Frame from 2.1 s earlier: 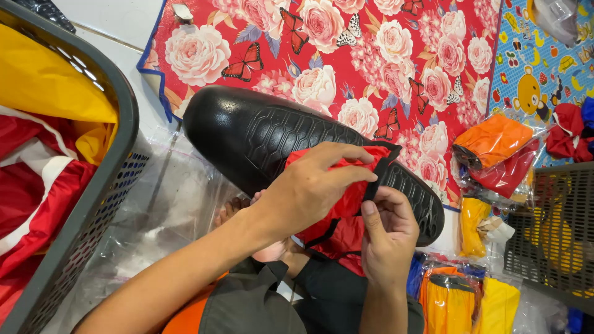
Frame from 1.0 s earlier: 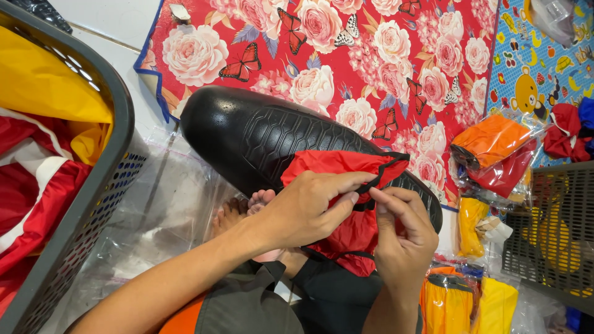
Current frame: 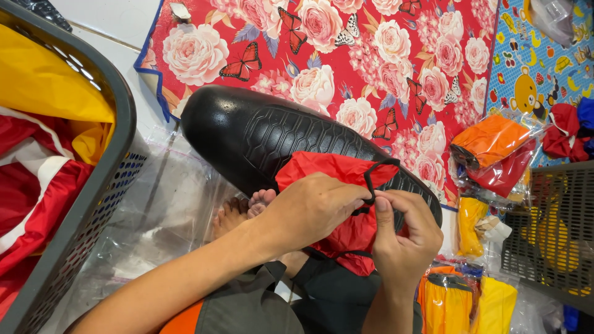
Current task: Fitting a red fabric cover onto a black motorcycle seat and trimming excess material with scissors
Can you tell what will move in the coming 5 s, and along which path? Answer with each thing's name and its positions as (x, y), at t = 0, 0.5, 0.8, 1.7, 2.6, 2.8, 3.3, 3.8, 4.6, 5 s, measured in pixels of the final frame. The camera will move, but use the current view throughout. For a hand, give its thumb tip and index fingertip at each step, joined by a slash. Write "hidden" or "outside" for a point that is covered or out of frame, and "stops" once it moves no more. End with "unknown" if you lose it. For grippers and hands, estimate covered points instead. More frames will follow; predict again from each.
red fabric seat cover with black trim: (340, 199) (337, 198) (349, 202) (308, 176) (316, 158) (314, 155) (310, 158) (303, 155) (302, 165) (299, 169)
left hand: (357, 207)/(364, 195) (358, 205)/(359, 200) (344, 188)/(352, 176) (258, 117)/(266, 99) (169, 95)/(168, 80) (173, 94)/(165, 81) (259, 118)/(252, 91) (335, 249)/(351, 229) (341, 218)/(342, 221) (341, 222)/(343, 221)
right hand: (377, 200)/(378, 197) (370, 204)/(377, 194) (420, 210)/(418, 208) (355, 260)/(365, 254) (435, 249)/(439, 245) (421, 254)/(427, 250) (414, 260)/(422, 261) (402, 259)/(414, 263) (410, 254)/(426, 244) (409, 255)/(423, 248)

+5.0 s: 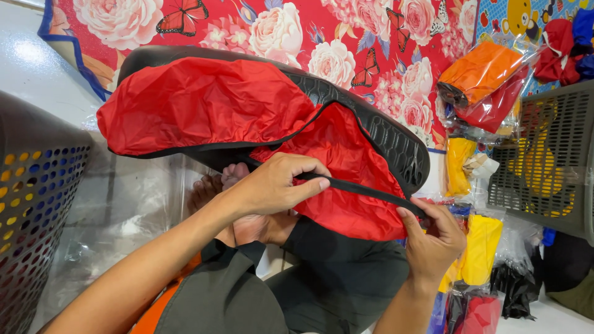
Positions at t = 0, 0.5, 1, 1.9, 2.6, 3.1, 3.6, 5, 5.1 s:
red fabric seat cover with black trim: (269, 128) (267, 130) (265, 128) (260, 142) (264, 141) (268, 137) (262, 143) (249, 148) (247, 146)
left hand: (321, 185)/(324, 183) (331, 196)/(333, 186) (325, 187)/(332, 182) (324, 138)/(331, 134) (342, 126)/(346, 124) (349, 183)/(355, 157) (348, 151)/(351, 148) (331, 144)/(341, 128) (323, 142)/(334, 126)
right hand: (400, 209)/(415, 200) (406, 211)/(411, 210) (402, 217)/(413, 215) (374, 252)/(378, 254) (402, 232)/(408, 225) (403, 231)/(411, 220) (385, 240)/(388, 230) (389, 214)/(394, 210) (399, 218)/(406, 214)

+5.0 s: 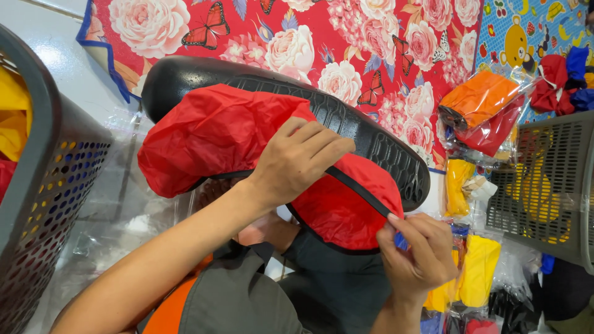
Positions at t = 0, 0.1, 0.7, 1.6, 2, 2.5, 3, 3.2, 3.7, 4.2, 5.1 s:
red fabric seat cover with black trim: (265, 153) (262, 152) (303, 165) (312, 159) (307, 143) (295, 132) (301, 133) (303, 136) (299, 132) (292, 134) (297, 125)
black-handled scissors: hidden hidden hidden hidden hidden hidden hidden hidden (412, 190) (407, 189) (390, 202)
left hand: (340, 153)/(351, 139) (333, 151)/(344, 137) (322, 138)/(334, 124) (310, 135)/(311, 123) (323, 158)/(322, 143) (334, 171)/(329, 138) (345, 188)/(345, 160) (344, 191)/(345, 166) (352, 183)/(341, 159) (337, 172)/(334, 135) (346, 170)/(346, 130)
right hand: (390, 224)/(395, 218) (399, 228)/(405, 223) (462, 230)/(466, 223) (486, 233)/(492, 230) (474, 228)/(478, 222) (379, 218)/(386, 210) (342, 230)/(340, 223) (422, 205)/(415, 205) (407, 189)/(419, 181) (399, 200)/(411, 199) (375, 231)/(406, 202)

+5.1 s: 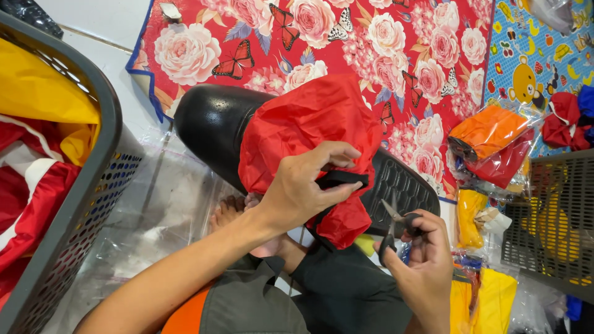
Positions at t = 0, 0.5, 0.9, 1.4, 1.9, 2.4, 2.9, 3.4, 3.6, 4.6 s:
black-handled scissors: (396, 223) (382, 216) (379, 215) (381, 216) (376, 217) (373, 216) (367, 214) (369, 209) (383, 213) (371, 212)
left hand: (354, 189)/(354, 153) (353, 199)/(356, 166) (353, 201)/(361, 178) (351, 195)/(354, 169) (349, 199)/(351, 167) (350, 196)/(357, 178) (347, 188)/(356, 176) (354, 195)/(356, 177) (348, 192)/(347, 164) (348, 191)/(351, 174)
right hand: (382, 250)/(412, 222) (372, 248)/(401, 219) (368, 247)/(392, 219) (367, 248)/(397, 222) (371, 248)/(394, 225) (366, 247)/(393, 224) (353, 241)/(383, 220) (351, 234)/(383, 218) (358, 239)/(395, 222) (361, 242)/(392, 221)

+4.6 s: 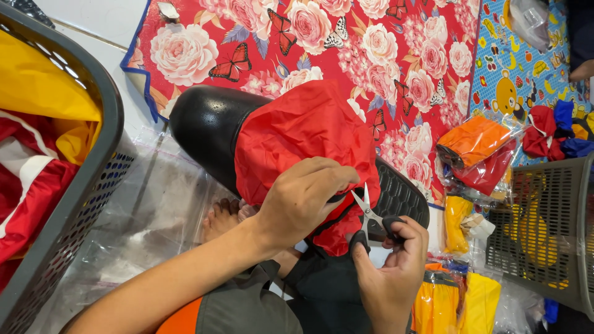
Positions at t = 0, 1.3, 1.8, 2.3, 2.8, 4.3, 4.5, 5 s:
red fabric seat cover with black trim: (306, 155) (312, 156) (313, 157) (313, 158) (311, 157) (320, 166) (319, 165) (313, 166)
black-handled scissors: (369, 215) (375, 212) (382, 216) (372, 216) (369, 215) (387, 235) (381, 237) (375, 239)
left hand: (350, 194)/(355, 178) (353, 193)/(352, 169) (353, 195)/(349, 164) (352, 193)/(361, 181) (352, 195)/(357, 174) (353, 210)/(355, 197) (353, 213)/(355, 201) (342, 212)/(351, 201)
right hand: (359, 245)/(389, 224) (360, 238)/(398, 225) (364, 240)/(404, 228) (360, 246)/(393, 224) (350, 244)/(390, 221) (377, 262)/(403, 245) (371, 265)/(403, 247) (371, 268)/(400, 249)

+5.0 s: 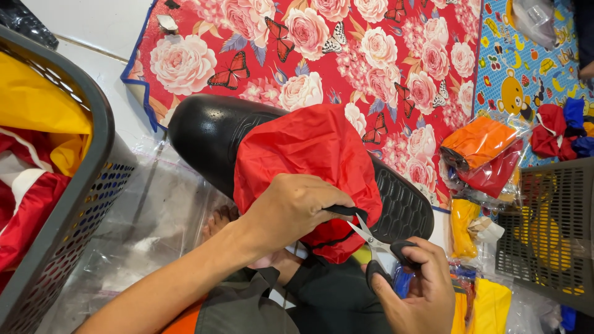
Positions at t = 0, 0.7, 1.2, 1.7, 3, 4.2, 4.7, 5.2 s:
red fabric seat cover with black trim: (308, 172) (310, 173) (309, 173) (308, 174) (309, 177) (304, 183) (301, 177) (308, 181)
black-handled scissors: (375, 244) (368, 247) (378, 250) (374, 249) (374, 250) (355, 244) (350, 235) (355, 245)
left hand: (338, 217)/(347, 206) (331, 217)/(346, 210) (331, 220)/(345, 211) (330, 218)/(346, 211) (338, 226)/(345, 214) (328, 236)/(338, 226) (323, 227)/(331, 215) (331, 231)/(341, 219)
right hand: (371, 273)/(401, 253) (368, 281)/(388, 257) (378, 282)/(402, 258) (381, 284)/(402, 260) (379, 286)/(408, 261) (358, 281)/(357, 239) (356, 265)/(359, 232) (354, 270)/(342, 235)

